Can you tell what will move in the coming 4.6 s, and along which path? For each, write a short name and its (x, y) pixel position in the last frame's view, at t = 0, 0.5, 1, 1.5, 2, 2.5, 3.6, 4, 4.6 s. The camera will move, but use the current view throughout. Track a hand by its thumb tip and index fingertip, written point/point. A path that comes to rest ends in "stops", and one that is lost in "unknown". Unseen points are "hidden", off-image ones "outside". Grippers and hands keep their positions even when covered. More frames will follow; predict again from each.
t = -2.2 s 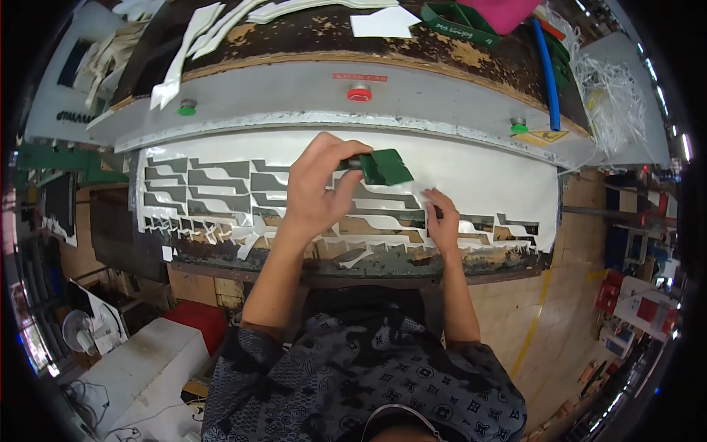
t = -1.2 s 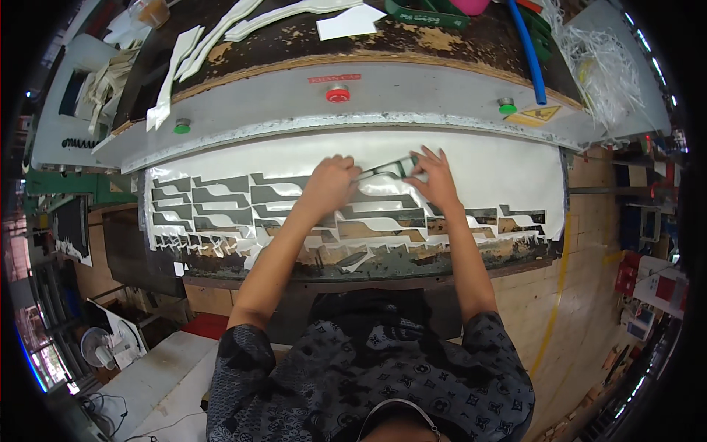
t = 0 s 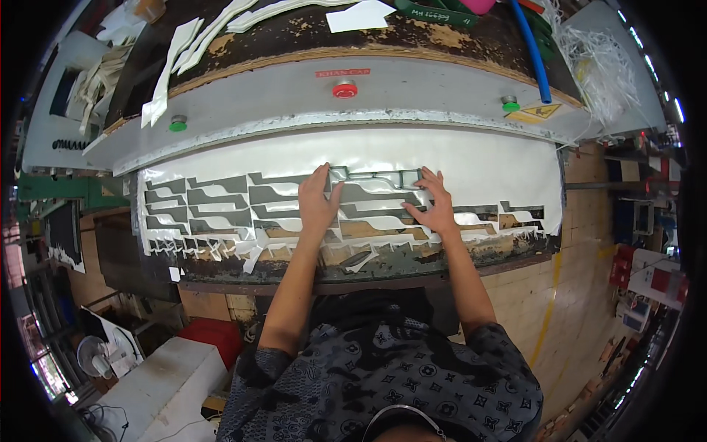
green metal cutting die: (376, 178) (374, 177) (372, 175) (373, 171) (387, 163) (387, 163) (387, 163) (381, 173) (355, 241)
large white sheet with cutouts: (353, 193) (353, 193) (353, 193) (353, 193) (344, 147) (345, 144) (341, 184) stops
dark sliding press tray: (356, 262) (356, 262) (356, 262) (356, 262) (348, 222) (352, 215) (353, 259) stops
left hand: (341, 184)/(327, 165) (341, 185)/(326, 164) (341, 183)/(326, 164) (339, 182)/(323, 164) (367, 262)/(355, 246) (368, 254)/(355, 239) (403, 208)/(393, 194) (413, 196)/(410, 171) (365, 253)/(358, 230)
right hand: (408, 200)/(417, 186) (412, 192)/(419, 188) (413, 190)/(420, 185) (413, 186)/(419, 173) (475, 147)/(479, 155) (439, 222)/(441, 225) (421, 228)/(431, 214) (414, 220)/(429, 191) (370, 253)/(367, 205)

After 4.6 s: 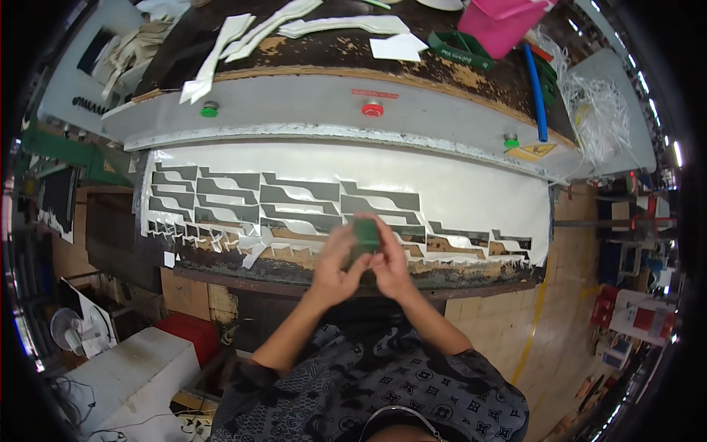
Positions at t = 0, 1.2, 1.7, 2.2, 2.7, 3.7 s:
green metal cutting die: (366, 236) (318, 281) (247, 280) (397, 252) (397, 261) (371, 237)
white die-cut strip: hidden (392, 236) (346, 215) (441, 236) (415, 264) (357, 262)
left hand: (367, 256)/(363, 234) (335, 302)/(344, 284) (200, 352)/(219, 294) (379, 254)/(370, 241) (392, 272)/(386, 233) (275, 400)/(300, 366)
right hand: (375, 253)/(374, 213) (444, 192)/(418, 194) (397, 167)/(384, 176) (462, 212)/(458, 199) (423, 257)/(402, 253) (352, 252)/(347, 248)

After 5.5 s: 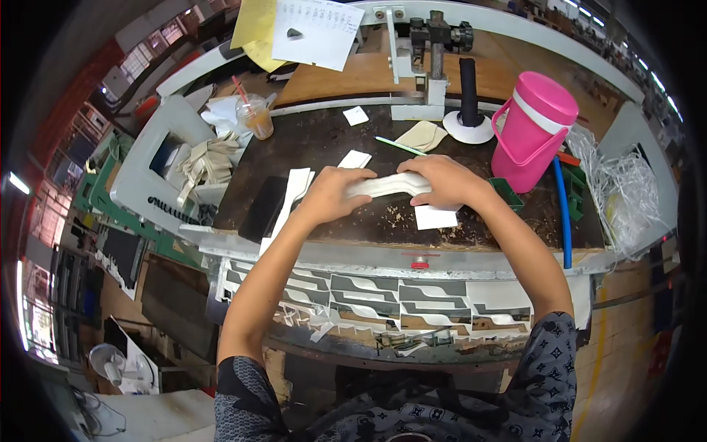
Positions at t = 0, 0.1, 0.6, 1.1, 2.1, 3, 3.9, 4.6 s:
white die-cut strip: (387, 183) (391, 185) (398, 182) (402, 185) hidden hidden hidden hidden
stack of white cut strips: (291, 199) (291, 199) (291, 199) (291, 199) (291, 199) (291, 199) (318, 228) (399, 219)
stack of white cut strips: (348, 167) (348, 167) (343, 181) (377, 116) (389, 178) (395, 179) (402, 185) (402, 185)
stack of white cut strips: (387, 188) (391, 189) (397, 185) (401, 189) (392, 187) (393, 188) (401, 191) (401, 191)
left hand: (370, 200)/(373, 176) (369, 199)/(374, 176) (359, 171)/(354, 150) (373, 134)/(373, 120) (371, 191)/(375, 170) (365, 188)/(365, 151) (302, 251)/(313, 231) (373, 231)/(377, 209)
right hand: (415, 204)/(404, 175) (424, 205)/(408, 174) (432, 204)/(420, 160) (416, 154)/(421, 122) (410, 197)/(424, 161) (434, 206)/(412, 160) (378, 256)/(360, 207) (418, 241)/(422, 211)

